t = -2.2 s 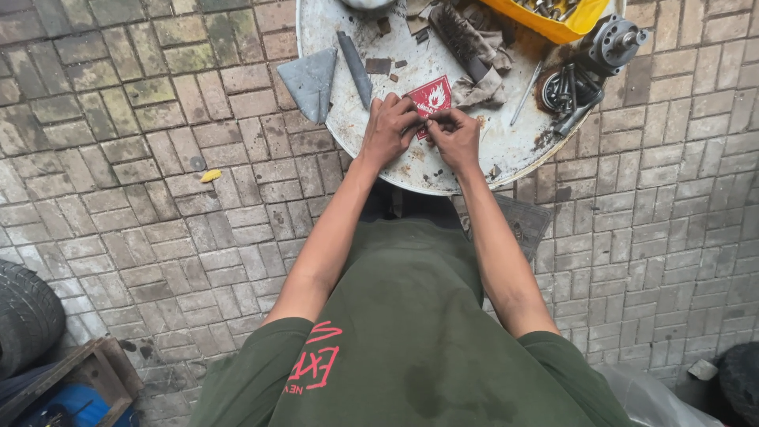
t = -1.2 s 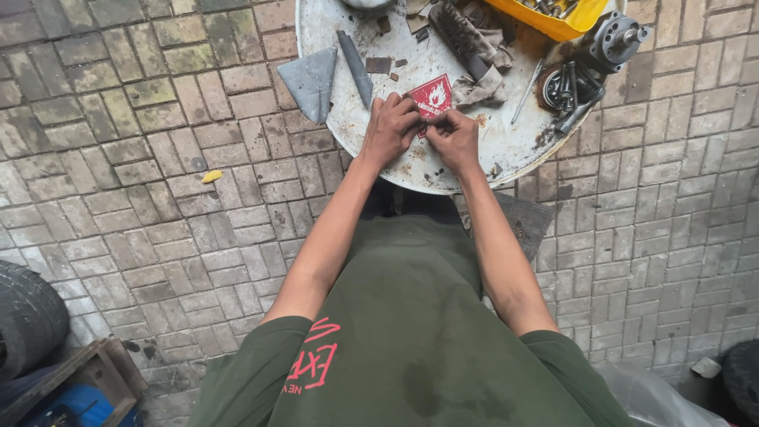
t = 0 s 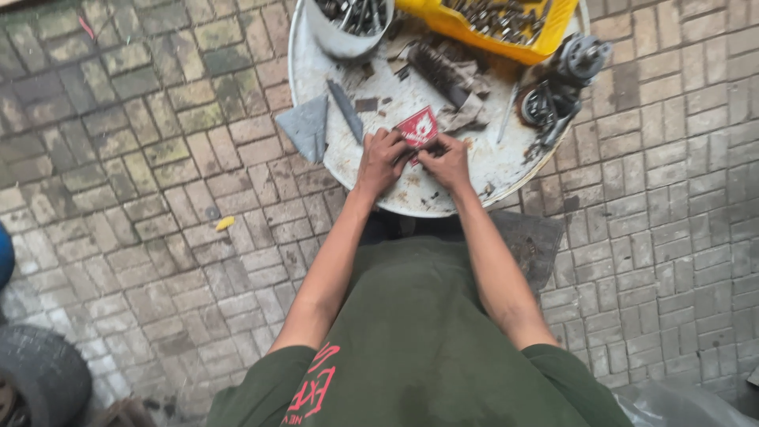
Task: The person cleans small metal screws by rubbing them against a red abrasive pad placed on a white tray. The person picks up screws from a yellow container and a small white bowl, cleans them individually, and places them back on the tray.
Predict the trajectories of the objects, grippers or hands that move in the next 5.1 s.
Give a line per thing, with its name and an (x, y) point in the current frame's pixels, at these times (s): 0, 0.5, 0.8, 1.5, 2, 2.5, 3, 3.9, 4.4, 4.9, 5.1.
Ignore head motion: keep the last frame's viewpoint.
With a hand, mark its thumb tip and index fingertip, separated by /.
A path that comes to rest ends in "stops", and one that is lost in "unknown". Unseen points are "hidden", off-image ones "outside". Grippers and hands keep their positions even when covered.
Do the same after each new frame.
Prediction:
small dark metal bolt: (414, 149) (445, 148) (473, 147) (606, 141) (567, 163) (584, 155) (585, 151) (573, 152) (571, 144) (570, 146) (576, 148)
left hand: (414, 152)/(410, 152) (432, 164)/(428, 160) (461, 122)/(461, 119) (599, 147)/(601, 139) (591, 151)/(592, 154) (606, 146)/(598, 161) (607, 142)/(596, 158) (580, 147)/(576, 162) (575, 146)/(574, 157) (583, 149)/(578, 161) (592, 149)/(590, 158)
right hand: (421, 150)/(419, 144) (441, 149)/(434, 146) (482, 118)/(475, 112) (615, 144)/(615, 136) (599, 147)/(613, 143) (613, 137)/(626, 141) (621, 135)/(623, 133) (597, 143)/(593, 130) (593, 133)/(590, 130) (599, 120)/(591, 123) (610, 127)/(601, 130)

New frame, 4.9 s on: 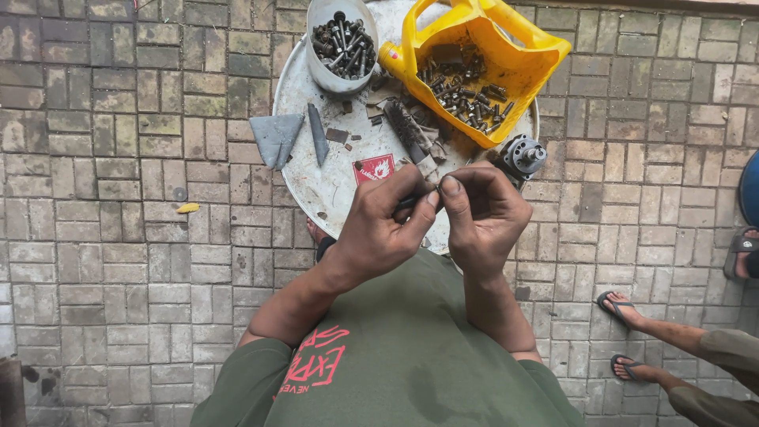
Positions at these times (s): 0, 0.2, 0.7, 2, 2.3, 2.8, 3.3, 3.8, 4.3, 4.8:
small dark metal bolt: (427, 192) (430, 194) (433, 193) (424, 179) (421, 178) (417, 173) (406, 181) (402, 197) (391, 206) (393, 200)
left hand: (433, 196)/(430, 206) (437, 197)/(437, 205) (433, 193)/(432, 203) (422, 182)/(425, 191) (419, 179)/(422, 190) (414, 176)/(419, 185) (401, 190)/(406, 196) (399, 202)/(402, 208) (386, 209)/(390, 221) (387, 203)/(391, 211)
right hand: (453, 177)/(451, 180) (459, 185)/(457, 188) (449, 190)/(452, 192) (442, 171)/(439, 173) (440, 169)/(437, 170) (429, 169)/(429, 171) (421, 179)/(419, 177) (417, 192)/(415, 192) (403, 205)/(406, 203) (407, 199)/(406, 197)

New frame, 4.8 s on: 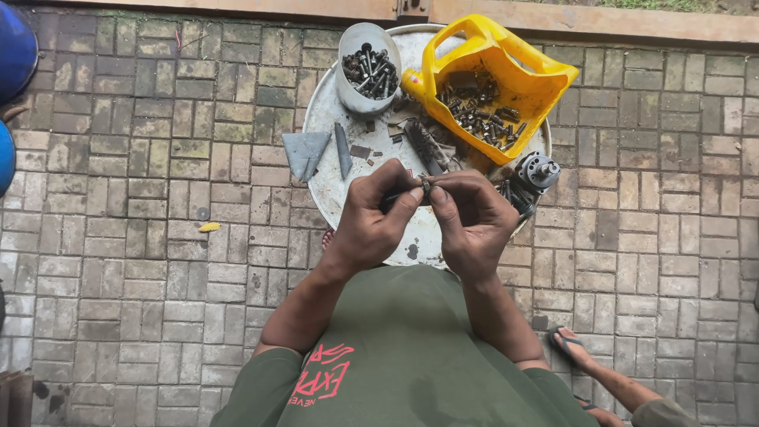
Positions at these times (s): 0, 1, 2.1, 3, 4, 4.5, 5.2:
small dark metal bolt: (421, 187) (425, 171) (424, 169) (427, 176) (439, 195) (457, 201) (452, 184)
left hand: (415, 191)/(419, 199) (419, 171)/(422, 176) (424, 175)/(423, 182) (431, 186)/(430, 191) (438, 200)/(439, 201) (454, 201)/(461, 194) (455, 188)/(450, 189)
right hand: (434, 185)/(433, 184) (435, 171)/(434, 169) (433, 168)/(431, 169) (445, 171)/(441, 171) (452, 187)/(452, 188) (459, 204)/(461, 205) (458, 187)/(459, 193)

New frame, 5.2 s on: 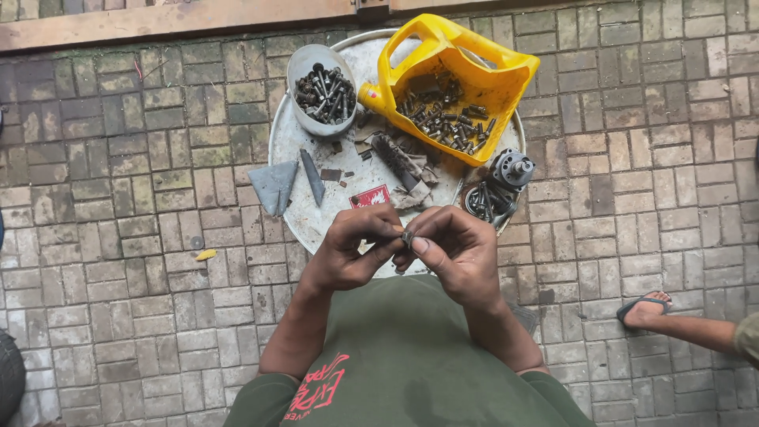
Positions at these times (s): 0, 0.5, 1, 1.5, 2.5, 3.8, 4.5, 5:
small dark metal bolt: (406, 237) (409, 237) (408, 245) (410, 246) (405, 254) (404, 252) (400, 235) (400, 234)
left hand: (409, 242)/(403, 246) (410, 240)/(403, 245) (411, 247)/(406, 253) (408, 252)/(404, 256) (405, 261)/(396, 268) (405, 262)/(394, 267) (398, 243)/(394, 239) (397, 241)/(395, 241)
right hand: (411, 241)/(415, 243) (415, 240)/(418, 244) (421, 238)/(425, 242) (420, 242)/(424, 245) (410, 255)/(412, 249) (409, 258)/(407, 250) (406, 240)/(408, 231) (407, 234)/(408, 228)

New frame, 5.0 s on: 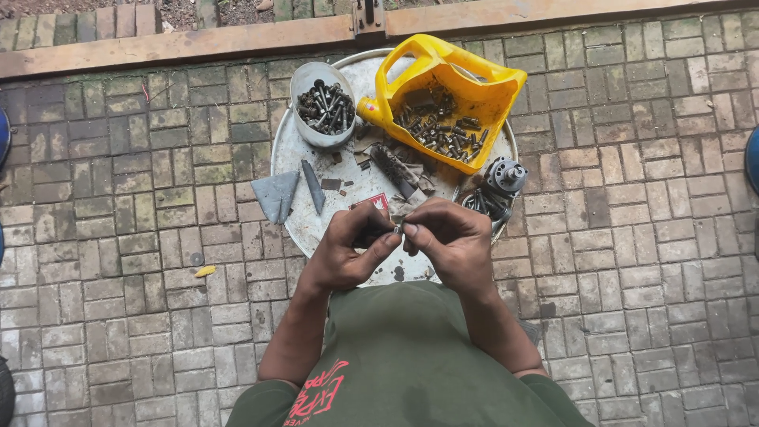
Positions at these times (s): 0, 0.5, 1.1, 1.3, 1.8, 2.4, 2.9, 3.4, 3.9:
small dark metal bolt: (398, 228) (401, 222) (402, 221) (403, 225) (407, 223) (407, 219) (409, 227) (403, 239) (411, 244)
left hand: (395, 235)/(393, 235) (397, 226)/(395, 230) (395, 223)/(397, 225) (396, 227)/(396, 231) (401, 228)/(402, 232) (401, 225)/(400, 230) (405, 230)/(404, 236) (399, 241)/(400, 245) (406, 246)/(402, 252)
right hand: (404, 227)/(405, 222) (415, 217)/(410, 212) (414, 220)/(411, 217) (417, 224)/(410, 219) (418, 224)/(415, 219) (414, 226)/(412, 221) (421, 222)/(420, 218) (420, 243)/(422, 238) (418, 240)/(423, 237)

